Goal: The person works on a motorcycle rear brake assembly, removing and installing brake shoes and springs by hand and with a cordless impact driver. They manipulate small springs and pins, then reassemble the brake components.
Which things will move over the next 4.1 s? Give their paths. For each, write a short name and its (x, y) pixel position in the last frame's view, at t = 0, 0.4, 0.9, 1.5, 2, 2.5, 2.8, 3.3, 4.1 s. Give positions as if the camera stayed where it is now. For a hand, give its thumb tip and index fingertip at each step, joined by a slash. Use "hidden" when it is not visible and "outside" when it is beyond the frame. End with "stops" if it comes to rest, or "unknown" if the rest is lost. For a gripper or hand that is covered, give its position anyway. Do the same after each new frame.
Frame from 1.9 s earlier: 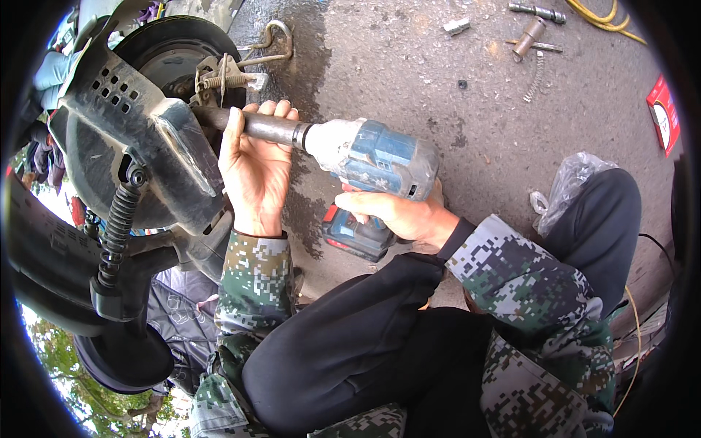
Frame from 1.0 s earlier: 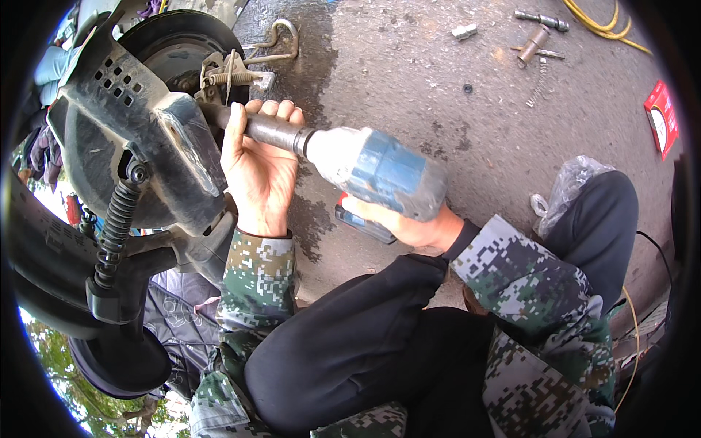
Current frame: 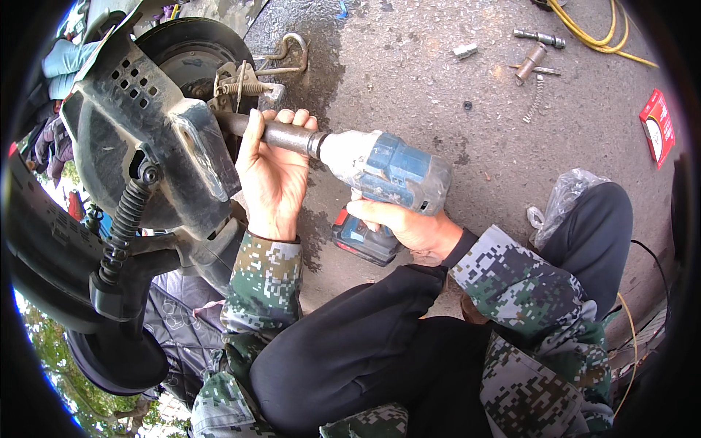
blue cordless impact driver with long socket: (389, 175) (387, 175) (381, 166) (591, 108) (637, 92) (654, 170) (654, 196) (648, 188) (628, 165)
left hand: (249, 117)/(267, 113) (251, 118)/(270, 115) (250, 114)/(268, 111) (359, 126)/(373, 103) (362, 131)/(373, 111) (341, 167)/(346, 145) (345, 159)/(349, 140) (351, 159)/(356, 141) (349, 152)/(351, 136)
right hand: (353, 210)/(350, 190) (353, 208)/(351, 180) (363, 200)/(360, 171) (535, 141)/(527, 105) (655, 143)/(656, 101) unknown

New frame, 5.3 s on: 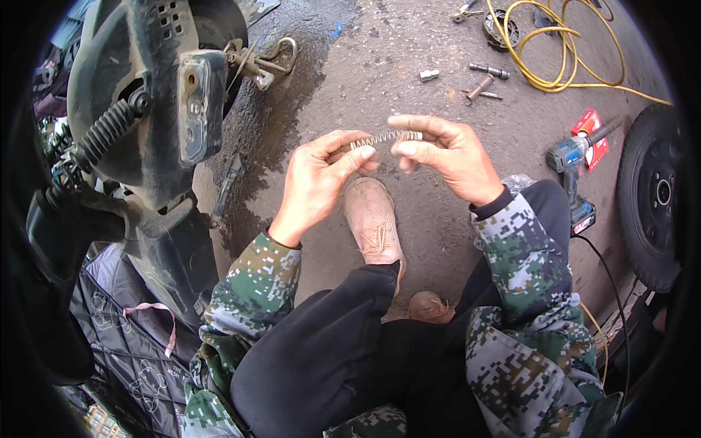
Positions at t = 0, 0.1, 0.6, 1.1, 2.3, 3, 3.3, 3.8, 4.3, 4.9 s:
small metal coil spring: (386, 137) (384, 145) (367, 171) (363, 141) (359, 156) (372, 144) (366, 147) (349, 179) (375, 147) (357, 184)
left hand: (366, 154)/(368, 139) (362, 161)/(366, 144) (345, 144)/(365, 173) (327, 135)/(349, 128) (317, 137)/(348, 138) (324, 134)/(355, 124) (322, 132)/(358, 131) (324, 139)/(347, 151) (336, 135)/(362, 130) (341, 147)/(360, 159)
right hand: (407, 142)/(392, 133) (407, 150)/(392, 140) (381, 197)/(365, 196) (382, 178)/(376, 147) (378, 181)/(374, 159) (391, 163)/(387, 139) (388, 171)/(380, 158) (375, 202)/(368, 192) (386, 170)/(387, 150) (376, 206)/(378, 198)

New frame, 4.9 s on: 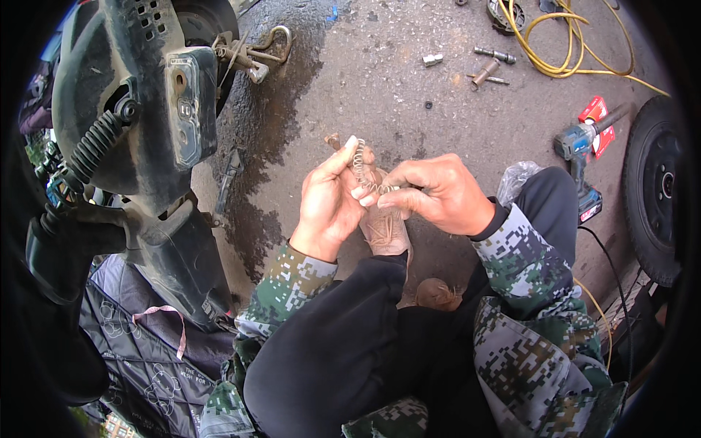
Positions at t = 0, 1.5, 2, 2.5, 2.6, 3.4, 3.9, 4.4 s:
small metal coil spring: (363, 176) (379, 138) (377, 141) (370, 162) (370, 173) (374, 155) (385, 145) (364, 184)
left hand: (344, 140)/(365, 152) (341, 121)/(373, 128) (349, 122)/(375, 132) (357, 132)/(378, 144) (367, 140)/(385, 153) (355, 125)/(378, 135) (348, 124)/(370, 120) (357, 152)/(371, 162)
right hand: (385, 202)/(386, 193) (398, 162)/(392, 156) (394, 168)/(390, 164) (390, 196)/(387, 180) (385, 208)/(381, 190) (391, 181)/(388, 166) (394, 169)/(393, 139) (383, 206)/(377, 194)

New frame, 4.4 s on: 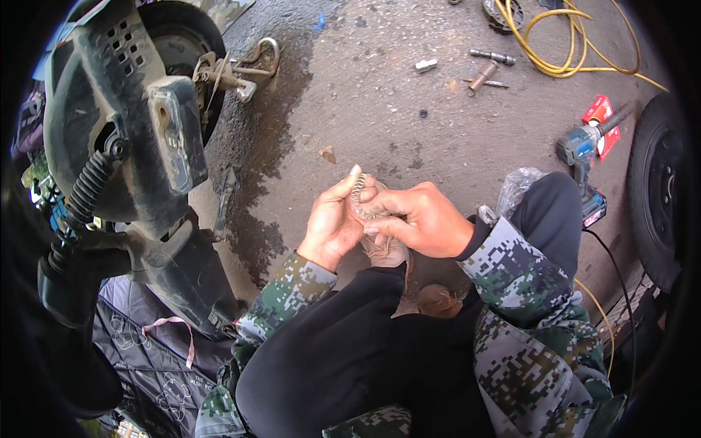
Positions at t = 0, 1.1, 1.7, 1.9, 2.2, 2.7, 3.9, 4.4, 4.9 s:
small metal coil spring: (357, 200) (351, 170) (393, 147) (374, 137) (299, 97) (311, 107) (322, 155) (320, 171) (317, 201)
brake cable with metal rod end: (218, 80) (218, 80) (216, 85) (245, 101) (269, 119) (275, 128) (275, 174) (289, 209) (283, 223)
left hand: (350, 167)/(364, 177) (332, 150)/(351, 153) (197, 137)/(211, 123) (214, 145)/(224, 136) (231, 159)/(247, 150) (237, 162)/(253, 153) (230, 179)/(251, 170) (228, 185)/(255, 193) (224, 188)/(259, 199)
right hand: (375, 224)/(369, 212) (375, 192)/(368, 185) (395, 156)/(390, 152) (347, 146)/(347, 149) (264, 114)/(272, 127) (275, 121)/(279, 133) (286, 165)/(284, 163) (298, 193)/(307, 209) (293, 216)/(300, 231)

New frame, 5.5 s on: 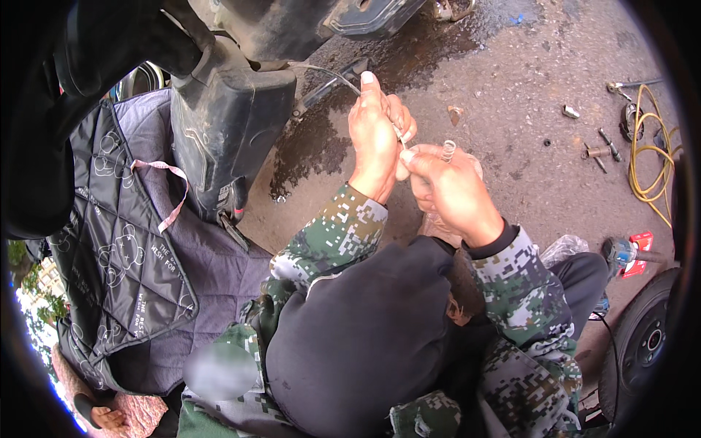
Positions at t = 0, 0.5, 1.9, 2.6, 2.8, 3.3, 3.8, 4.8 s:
small metal coil spring: (448, 151) (459, 155) (460, 161) (460, 165) (460, 156) (440, 147) (444, 160) (448, 176)
left hand: (362, 74)/(382, 112) (358, 73)/(379, 109) (399, 101)/(402, 138) (405, 103)/(399, 141) (400, 101)/(401, 141) (395, 102)/(395, 139) (393, 102)/(395, 142) (326, 78)/(344, 107)
right hand: (414, 154)/(408, 175) (418, 157)/(411, 180) (425, 159)/(419, 183) (427, 162)/(420, 181) (426, 156)/(419, 178) (416, 149)/(411, 168) (413, 156)/(410, 177) (414, 170)/(410, 190)

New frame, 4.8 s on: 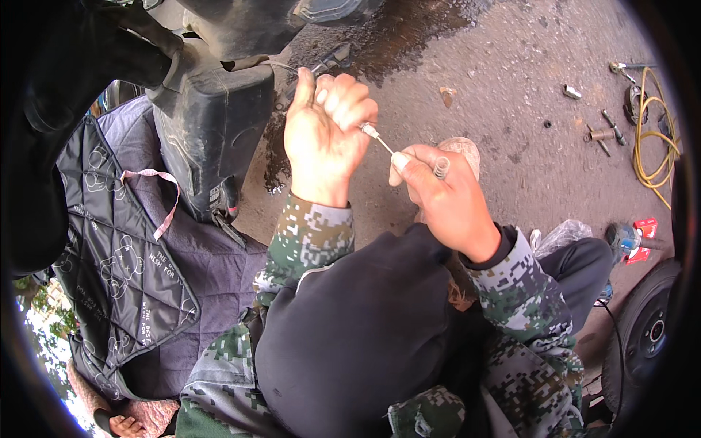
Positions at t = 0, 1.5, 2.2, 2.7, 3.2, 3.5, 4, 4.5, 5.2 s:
small metal coil spring: (440, 169) (427, 168) (450, 164) (492, 36) (390, 13) (374, 4) (410, 36) (418, 15) outside
brake cable with metal rod end: (390, 150) (379, 156) (408, 147) (445, 53) (366, 7) (358, 15) (369, 48) (399, 54) (358, 20)
left hand: (303, 70)/(322, 100) (312, 76)/(328, 111) (326, 73)/(345, 101) (408, 61)/(404, 60) (360, 50)/(360, 39) (352, 51)/(356, 42) (363, 76)/(361, 67) (397, 63)/(397, 48) (344, 14)/(348, 10)
right hand: (403, 163)/(399, 185) (386, 162)/(381, 189) (418, 155)/(412, 174) (469, 31)/(456, 44) (384, 14)/(382, 15) (369, 16)/(366, 18) (396, 38)/(398, 41) (410, 17)/(406, 18) outside

